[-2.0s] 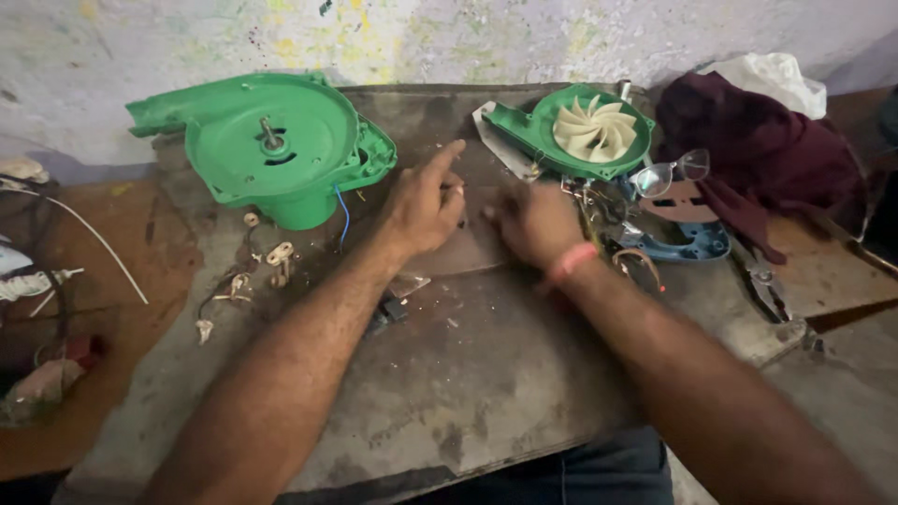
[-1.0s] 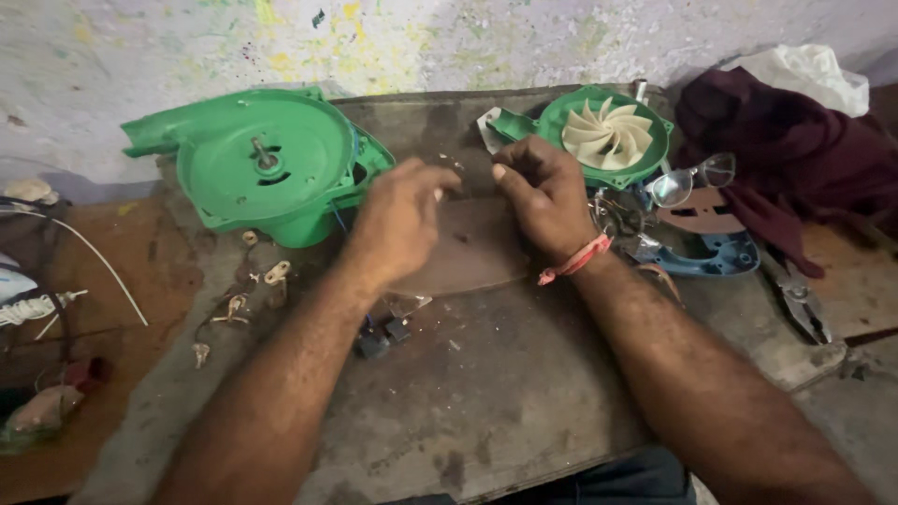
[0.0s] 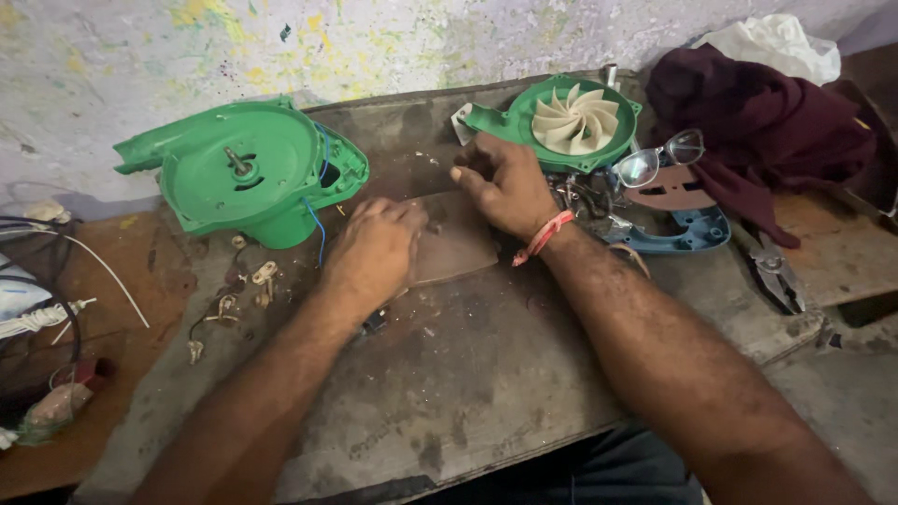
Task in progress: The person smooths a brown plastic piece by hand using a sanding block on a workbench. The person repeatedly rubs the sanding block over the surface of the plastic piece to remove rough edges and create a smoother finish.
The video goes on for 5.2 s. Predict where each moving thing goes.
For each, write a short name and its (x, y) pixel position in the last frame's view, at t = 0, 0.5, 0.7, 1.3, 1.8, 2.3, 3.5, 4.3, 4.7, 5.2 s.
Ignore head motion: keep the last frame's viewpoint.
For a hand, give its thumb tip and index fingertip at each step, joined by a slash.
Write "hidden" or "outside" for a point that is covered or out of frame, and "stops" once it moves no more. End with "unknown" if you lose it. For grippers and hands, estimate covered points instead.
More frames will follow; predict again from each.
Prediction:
large brown iron-shaped plate: (438, 238) (439, 242) (437, 240) (441, 236) (442, 236) (435, 236) (413, 240) (431, 237) (417, 247) (408, 246)
left hand: (416, 231)/(423, 213) (420, 226)/(424, 209) (446, 243)/(429, 226) (473, 242)/(422, 232) (454, 246)/(413, 226) (450, 235)/(418, 233) (511, 242)/(477, 224) (445, 241)/(394, 230) (507, 243)/(450, 218) (515, 252)/(462, 219)
right hand: (459, 174)/(467, 165) (463, 169)/(471, 162) (466, 169)/(472, 161) (469, 169)/(476, 162) (469, 167)/(478, 165) (465, 165)/(475, 159) (472, 160)/(483, 158) (474, 165)/(480, 162) stops

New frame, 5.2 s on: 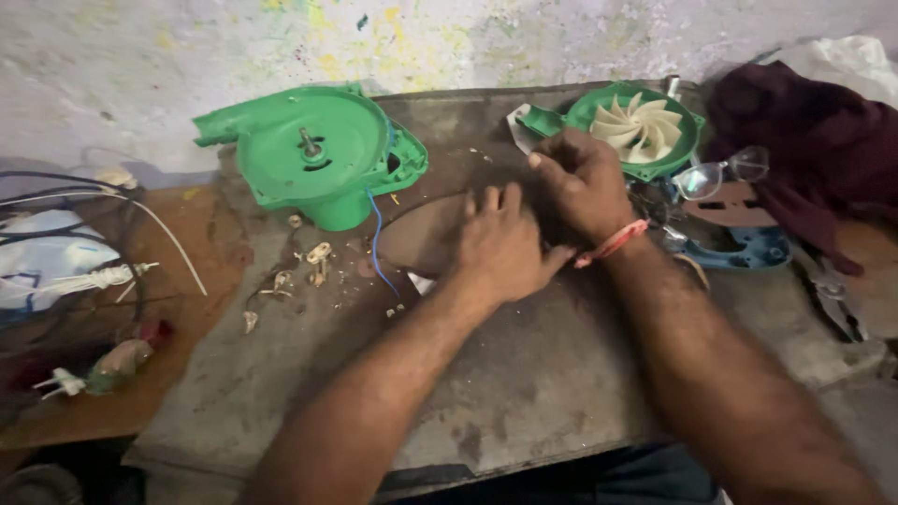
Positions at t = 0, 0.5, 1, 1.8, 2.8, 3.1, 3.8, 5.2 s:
large brown iron-shaped plate: (460, 234) (466, 234) (487, 229) (482, 232) (499, 232) (493, 233) stops
left hand: (569, 251)/(516, 213) (576, 251)/(524, 222) (508, 233)/(452, 223) (432, 227)/(432, 203) (509, 221)/(478, 179) (501, 199)/(453, 175) (473, 185)/(448, 170) (458, 188)/(473, 154)
right hand: (532, 161)/(538, 160) (532, 161)/(540, 160) (525, 164)/(537, 165) (520, 171)/(532, 170) (540, 154)/(542, 143) (537, 152)/(542, 158) (522, 197)/(532, 182) (480, 164)/(490, 151)

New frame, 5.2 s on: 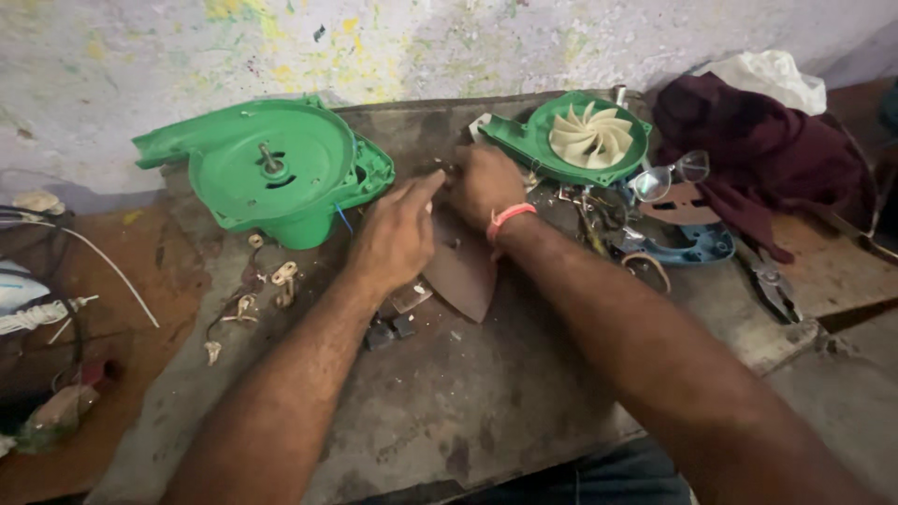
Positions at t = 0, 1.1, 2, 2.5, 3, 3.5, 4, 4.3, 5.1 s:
right hand: (445, 176)/(454, 163) (456, 169)/(460, 150) (479, 252)/(485, 235) (492, 258)/(478, 239) (492, 260)/(483, 240) (484, 237)/(476, 209) (467, 195)/(474, 186) (478, 207)/(482, 196) (489, 228)/(487, 213)

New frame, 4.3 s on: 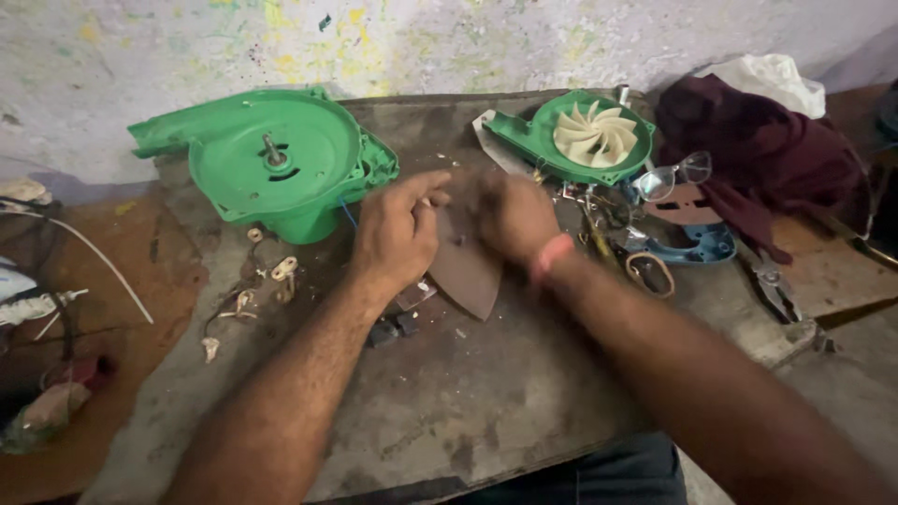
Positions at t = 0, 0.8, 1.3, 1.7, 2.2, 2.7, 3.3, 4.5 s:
left hand: (425, 202)/(443, 176) (430, 209)/(452, 182) (434, 211)/(455, 184) (434, 213)/(456, 188) (434, 214)/(455, 190) (434, 215)/(455, 190) (433, 214)/(454, 189) (425, 210)/(445, 184)
right hand: (480, 209)/(483, 198) (492, 230)/(490, 215) (503, 274)/(500, 263) (504, 257)/(498, 241) (506, 295)/(511, 291) (502, 300)/(502, 289) (507, 239)/(512, 233) (494, 304)/(492, 296)

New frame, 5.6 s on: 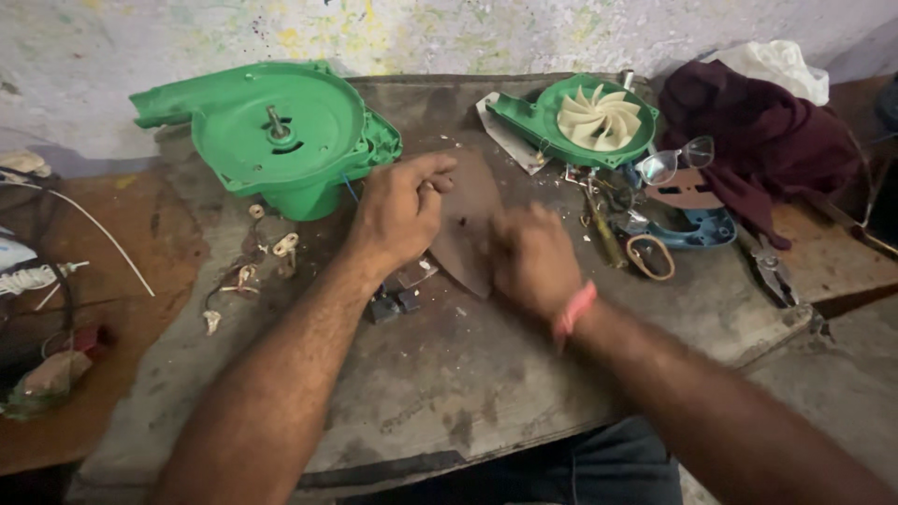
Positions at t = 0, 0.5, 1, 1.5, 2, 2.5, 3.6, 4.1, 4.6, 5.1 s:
left hand: (426, 186)/(448, 160) (427, 187)/(449, 161) (428, 185)/(450, 160) (430, 185)/(452, 160) (431, 186)/(452, 160) (426, 185)/(449, 158) (437, 187)/(424, 167) (448, 245)/(445, 207) (440, 212)/(427, 162) (447, 207)/(433, 185)
right hand: (493, 241)/(496, 234) (500, 253)/(495, 244) (488, 245)/(496, 235) (495, 261)/(494, 249) (492, 254)/(505, 248) (489, 247)/(485, 235) (471, 165)/(484, 173) (474, 166)/(470, 152) (478, 176)/(472, 166) (472, 170)/(474, 156)

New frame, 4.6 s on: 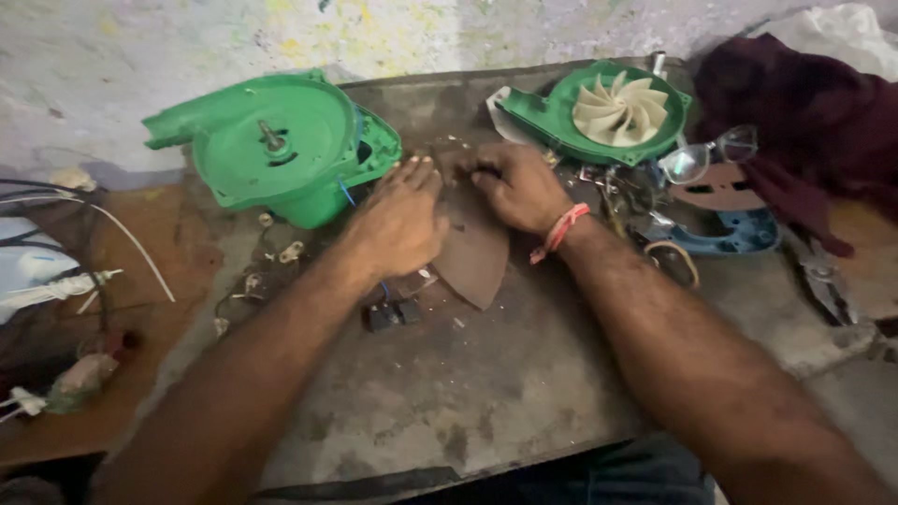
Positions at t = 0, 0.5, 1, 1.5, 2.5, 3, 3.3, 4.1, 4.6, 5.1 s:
large brown iron-shaped plate: (463, 227) (465, 226) (465, 211) (469, 202) (474, 228) stops
small reddish-brown slotted plate: (718, 188) (718, 188) (718, 188) (754, 190) (474, 141) (499, 172) (487, 192) (498, 191) (491, 177) (484, 162)
clear-framed eyeglasses: (711, 154) (711, 154) (711, 154) (738, 134) (713, 151) stops
left hand: (441, 218)/(429, 167) (447, 213)/(436, 190) (631, 209)/(628, 181) (729, 201)/(708, 194) (440, 210)/(398, 199) (422, 206)/(399, 180) (422, 200)/(404, 170) (518, 239)/(498, 130) (468, 184)/(537, 113) (456, 213)/(492, 145)
right hand: (481, 179)/(476, 169) (471, 175)/(473, 160) (464, 190)/(472, 168) (463, 193)/(470, 178) (499, 129)/(493, 142) (498, 135)/(496, 111) (495, 141)/(494, 127) (540, 112)/(558, 117) (551, 111)/(560, 95) (541, 112)/(549, 99)

